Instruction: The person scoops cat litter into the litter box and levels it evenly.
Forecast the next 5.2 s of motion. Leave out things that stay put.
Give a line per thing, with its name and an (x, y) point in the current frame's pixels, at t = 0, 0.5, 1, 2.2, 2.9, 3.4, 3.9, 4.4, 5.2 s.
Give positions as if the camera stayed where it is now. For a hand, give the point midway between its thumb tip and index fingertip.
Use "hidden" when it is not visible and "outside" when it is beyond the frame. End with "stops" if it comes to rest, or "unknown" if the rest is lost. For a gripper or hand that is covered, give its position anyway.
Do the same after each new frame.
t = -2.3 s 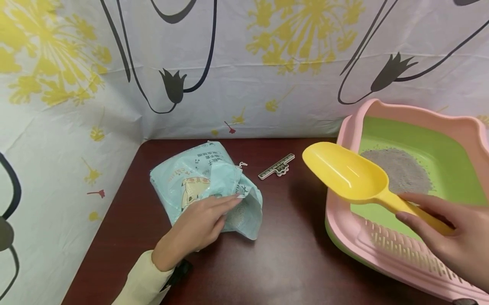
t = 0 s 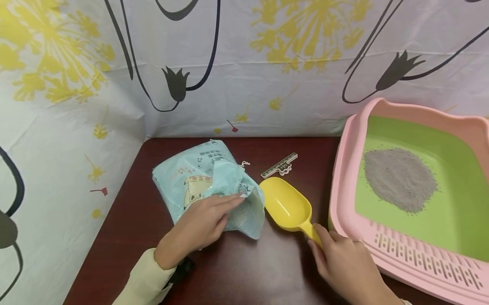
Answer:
left hand: (240, 205) (240, 205) (240, 205) (240, 206) (240, 207) (238, 208) (227, 216) (213, 218) (201, 217)
right hand: (316, 234) (318, 246) (316, 249) (312, 238) (275, 201) (255, 189) (258, 181) (259, 180) (258, 192)

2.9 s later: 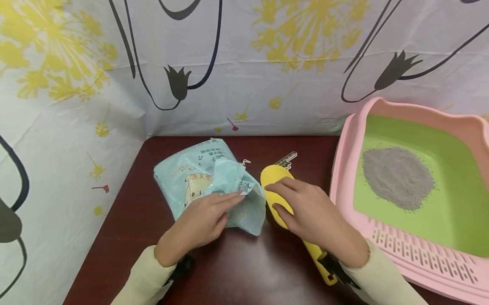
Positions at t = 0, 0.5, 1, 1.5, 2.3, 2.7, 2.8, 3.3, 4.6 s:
left hand: (240, 204) (238, 205) (227, 213) (214, 215) (202, 213) (201, 213) (198, 213) (185, 221) (167, 198)
right hand: (275, 197) (255, 186) (258, 179) (260, 178) (259, 189) (263, 197) (263, 196) (267, 197) (254, 177)

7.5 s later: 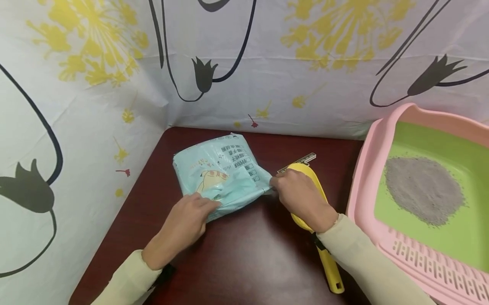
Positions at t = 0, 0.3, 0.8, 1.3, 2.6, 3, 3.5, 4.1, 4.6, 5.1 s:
white bag sealing clip: (300, 162) (300, 162) (300, 162) (300, 162) hidden (298, 161) (304, 151) (310, 152) (314, 146) (310, 152)
right hand: (284, 187) (284, 189) (292, 159) (308, 147) unknown

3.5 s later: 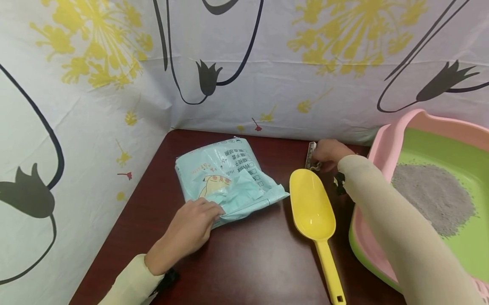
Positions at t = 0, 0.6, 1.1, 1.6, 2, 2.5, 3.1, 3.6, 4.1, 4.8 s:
white bag sealing clip: (310, 158) (316, 159) (321, 153) (318, 160) (312, 171) (306, 183) (283, 197) (264, 207) (254, 207) (253, 208)
right hand: (319, 161) (321, 156) (322, 149) (319, 155) (313, 166) (307, 180) (290, 198) (273, 208) (267, 209) (272, 211)

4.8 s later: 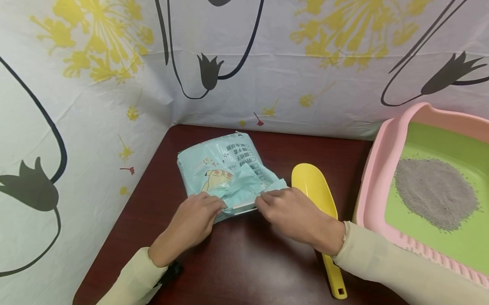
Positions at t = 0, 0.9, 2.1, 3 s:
right hand: (274, 206) (265, 205) (263, 204) (260, 206)

